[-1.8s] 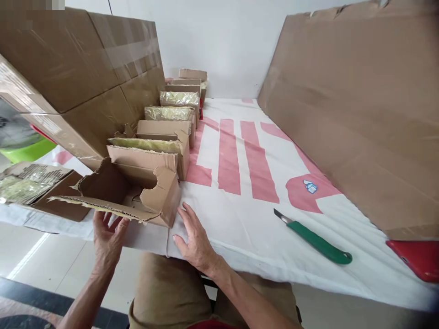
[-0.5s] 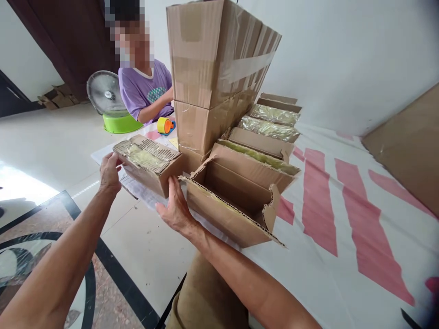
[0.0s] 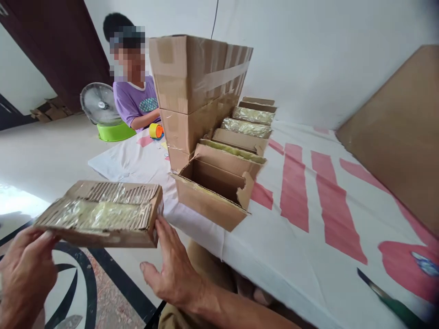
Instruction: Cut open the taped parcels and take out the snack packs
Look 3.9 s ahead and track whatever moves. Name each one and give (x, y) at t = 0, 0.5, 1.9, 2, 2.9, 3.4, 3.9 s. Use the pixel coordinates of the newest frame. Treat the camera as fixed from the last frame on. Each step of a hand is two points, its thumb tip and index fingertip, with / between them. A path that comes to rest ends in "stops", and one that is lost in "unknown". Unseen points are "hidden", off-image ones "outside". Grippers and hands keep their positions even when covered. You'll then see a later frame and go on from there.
taped cardboard parcel with torn corrugated top: (103, 213) outside (333, 266) (333, 267) (330, 265) (325, 260) (337, 267)
small blue and white sticker: hidden hidden (275, 261) (274, 260) (264, 266) (262, 277) (280, 306)
right hand: (144, 271)/(153, 221) outside (370, 309)/(384, 294) (368, 310)/(381, 294) (362, 308)/(373, 295) (355, 306)/(362, 294) outside

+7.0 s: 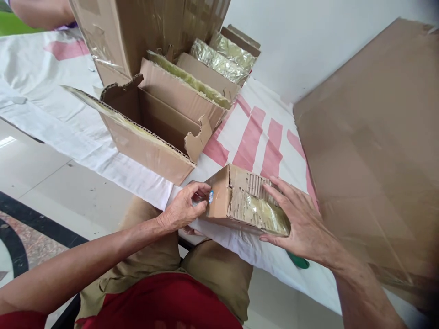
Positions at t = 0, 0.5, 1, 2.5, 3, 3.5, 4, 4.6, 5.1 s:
taped cardboard parcel with torn corrugated top: (247, 201) (247, 202) (246, 204) (283, 196) (308, 206) stops
open empty cardboard box: (158, 123) (158, 123) (158, 123) (158, 123) (154, 127) (174, 122) (187, 104) (196, 99) (197, 96)
opened cardboard box with yellow-taped flap: (194, 80) (194, 80) (194, 80) (194, 80) (194, 80) (212, 80) (222, 67) (229, 56) (231, 56)
opened cardboard box with shiny taped flap: (217, 62) (217, 62) (217, 62) (217, 62) (217, 62) (226, 61) (234, 52) (240, 47) (240, 44)
opened cardboard box with shiny taped flap: (233, 51) (233, 51) (233, 51) (233, 51) (233, 51) (233, 51) (247, 40) (250, 35) (250, 36)
left hand: (203, 203)/(209, 191) (205, 203)/(210, 197) (204, 222)/(211, 198) (128, 175)/(117, 154) (139, 158)/(114, 135) (159, 145)/(138, 129) (174, 125)/(155, 110) (181, 122)/(160, 101) (176, 122)/(161, 100)
right hand: (255, 230)/(264, 182) (255, 229)/(263, 184) (256, 228)/(261, 186) (298, 208)/(303, 187) (169, 195)/(188, 164) (190, 168)/(202, 152) (202, 145)/(213, 131) (208, 140)/(213, 132) (206, 142)/(213, 132)

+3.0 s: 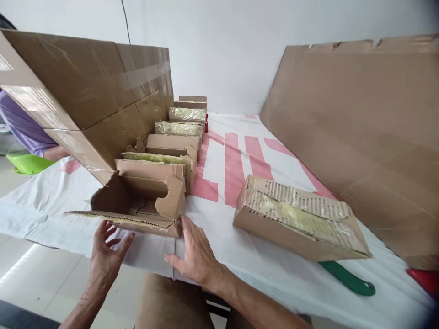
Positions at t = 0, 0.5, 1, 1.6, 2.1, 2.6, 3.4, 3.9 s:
taped cardboard parcel with torn corrugated top: (298, 219) (298, 219) (298, 219) (298, 219) (298, 219) (298, 219) (273, 230) (227, 242)
open empty cardboard box: (137, 201) (152, 190) (161, 170) (167, 161) (166, 160) (169, 167) stops
opened cardboard box with yellow-taped flap: (165, 155) (171, 148) (177, 135) (179, 127) (179, 128) (185, 135) stops
opened cardboard box with shiny taped flap: (178, 130) (181, 126) (185, 118) (187, 114) (186, 114) (191, 117) stops
opened cardboard box with shiny taped flap: (187, 115) (187, 115) (191, 107) (192, 104) (192, 105) (198, 107) stops
green utility knife: (345, 276) (345, 276) (345, 276) (345, 276) (345, 276) (345, 276) (345, 276) (318, 263)
left hand: (133, 231)/(110, 218) (147, 212)/(128, 205) (158, 187)/(140, 182) (164, 181)/(143, 172) (160, 182)/(144, 171) (167, 195)/(149, 181) (237, 220)/(223, 201) (192, 241)/(178, 217)
right hand: (168, 259)/(177, 217) (181, 221)/(187, 200) (187, 193)/(191, 177) (191, 186)/(194, 176) (190, 187)/(193, 176) (191, 228)/(190, 209) (345, 274)/(321, 237) (321, 273)/(310, 252)

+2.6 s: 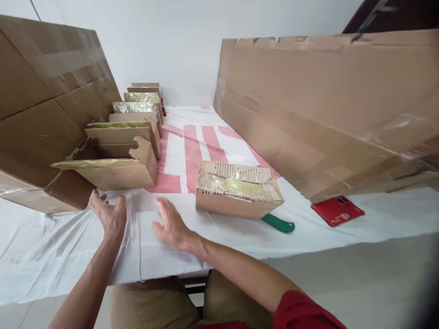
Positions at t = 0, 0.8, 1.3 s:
taped cardboard parcel with torn corrugated top: (237, 190) (219, 202) (186, 224)
green utility knife: (276, 222) (276, 222) (263, 218)
left hand: (125, 196)/(100, 186) (189, 202)/(179, 188) (147, 234)/(133, 215)
right hand: (156, 222)/(152, 204) (266, 219)/(254, 197) (259, 224)/(252, 211)

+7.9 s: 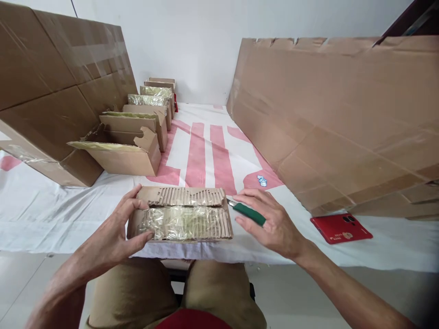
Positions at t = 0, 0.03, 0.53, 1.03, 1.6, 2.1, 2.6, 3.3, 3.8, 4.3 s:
taped cardboard parcel with torn corrugated top: (182, 215) (182, 215) (177, 226) (180, 232) (183, 230) (181, 220) (194, 197) (198, 189) (183, 157) (183, 157)
yellow cartoon snack box: hidden hidden (182, 214) (182, 214) (182, 214) (176, 209) (188, 190) (204, 141) (177, 219) (205, 168)
left hand: (149, 225)/(146, 210) (149, 225)/(145, 210) (137, 245)/(145, 249) (134, 250)/(146, 250) (139, 252)/(146, 252) (150, 242)/(121, 219) (177, 205)/(167, 195) (170, 197)/(161, 190) (131, 226)/(139, 196) (154, 184)/(156, 168)
right hand: (235, 214)/(231, 200) (233, 218)/(228, 200) (217, 245)/(211, 239) (201, 215)/(197, 200) (193, 194)/(194, 190) (189, 216)/(182, 205) (192, 197)/(184, 184) (221, 151)/(216, 116) (194, 211)/(178, 177) (258, 171)/(260, 138)

